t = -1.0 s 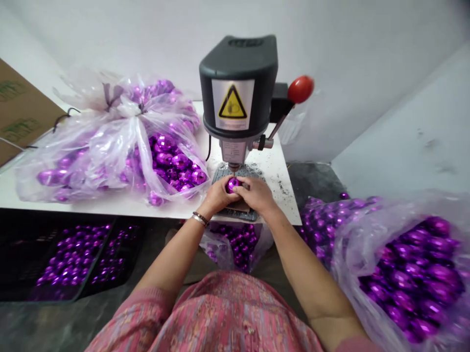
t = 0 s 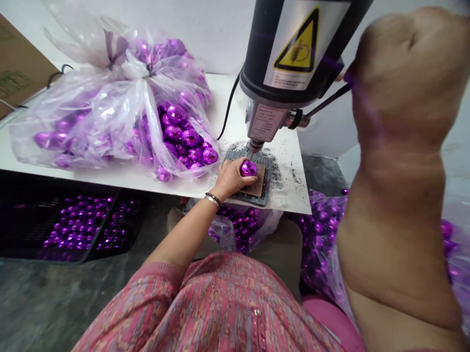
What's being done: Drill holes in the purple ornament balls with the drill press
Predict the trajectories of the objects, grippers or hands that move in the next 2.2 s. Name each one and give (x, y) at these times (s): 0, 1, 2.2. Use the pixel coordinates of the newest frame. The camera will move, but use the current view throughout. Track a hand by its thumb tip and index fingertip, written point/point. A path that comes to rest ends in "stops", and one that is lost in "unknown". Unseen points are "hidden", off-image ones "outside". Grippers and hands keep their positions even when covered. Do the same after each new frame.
drill press feed lever with red knob: (347, 97) (325, 158) hidden
purple ornament ball: (248, 170) (249, 169) (248, 211)
left hand: (254, 178)/(249, 162) (254, 178)/(248, 162) (254, 230)/(254, 198)

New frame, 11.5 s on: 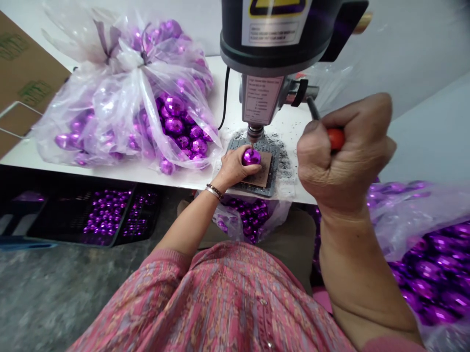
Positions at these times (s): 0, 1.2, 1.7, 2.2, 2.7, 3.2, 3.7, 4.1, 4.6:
drill press feed lever with red knob: (333, 137) (347, 81) (346, 84) (345, 86) (337, 86) (331, 88) (326, 92) (327, 92) (331, 90)
purple ornament ball: (251, 158) (252, 183) hidden hidden hidden hidden hidden hidden hidden
purple ornament ball: hidden hidden hidden hidden (227, 157) (237, 156) (241, 157) (247, 159) (250, 158)
left hand: (257, 167)/(253, 149) (261, 197)/(255, 174) (207, 152)/(215, 142) (206, 154)/(202, 142) (231, 154)/(229, 147) (241, 157)/(238, 143) (246, 165)/(244, 149) (250, 170)/(251, 148) (257, 165)/(255, 150)
right hand: (315, 125)/(317, 133) (409, 2)/(391, 55) unknown

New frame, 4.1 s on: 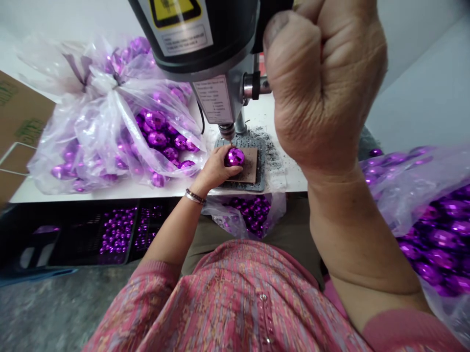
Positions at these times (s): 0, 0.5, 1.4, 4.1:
drill press feed lever with red knob: (267, 84) (268, 82) (287, 131) hidden
left hand: (239, 168)/(236, 147) (244, 163)/(240, 148) (248, 164)/(239, 150) (181, 161)/(187, 156)
right hand: (296, 4)/(271, 32) (298, 11)/(275, 44) (267, 118)/(275, 128) unknown

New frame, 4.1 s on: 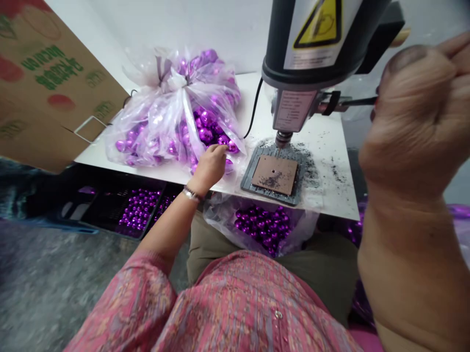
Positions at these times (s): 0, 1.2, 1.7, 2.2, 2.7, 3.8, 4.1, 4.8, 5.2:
drill press feed lever with red knob: hidden (367, 100) (369, 101) (431, 89) (365, 104) (427, 89) (363, 106) (368, 147) (359, 155)
purple ornament ball: hidden (257, 169) (266, 165) (271, 165) (272, 165) (271, 163) (275, 164) stops
left hand: (223, 157)/(228, 154) (258, 166)/(258, 157) (272, 171)/(269, 156) (273, 174)/(275, 156) (276, 174)/(277, 159) (275, 172)/(275, 154) (279, 176)/(279, 160) stops

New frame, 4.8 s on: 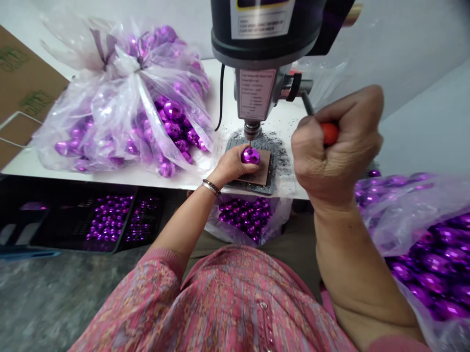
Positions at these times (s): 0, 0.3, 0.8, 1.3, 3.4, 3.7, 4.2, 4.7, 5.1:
drill press feed lever with red knob: (327, 132) (320, 141) (338, 73) (332, 84) (336, 118) (328, 131) (318, 142) (325, 82) (326, 85)
purple ornament ball: (250, 157) (251, 157) (245, 172) hidden hidden hidden hidden hidden hidden
purple ornament ball: hidden hidden hidden hidden (249, 156) (249, 158) (250, 157) (243, 167) hidden
left hand: (257, 167)/(255, 152) (257, 168)/(254, 153) (255, 185)/(249, 169) (198, 149)/(202, 143) (255, 167)/(250, 155) (256, 166)/(251, 153) (257, 167)/(250, 149) (252, 179)/(247, 165) (195, 145)/(204, 139)
right hand: (308, 119)/(319, 129) (302, 135)/(302, 140) outside/(388, 32) (372, 25)/(352, 71) (317, 101)/(333, 116) (313, 114)/(318, 128) (301, 134)/(301, 140) (358, 12)/(378, 57) (366, 31)/(358, 82)

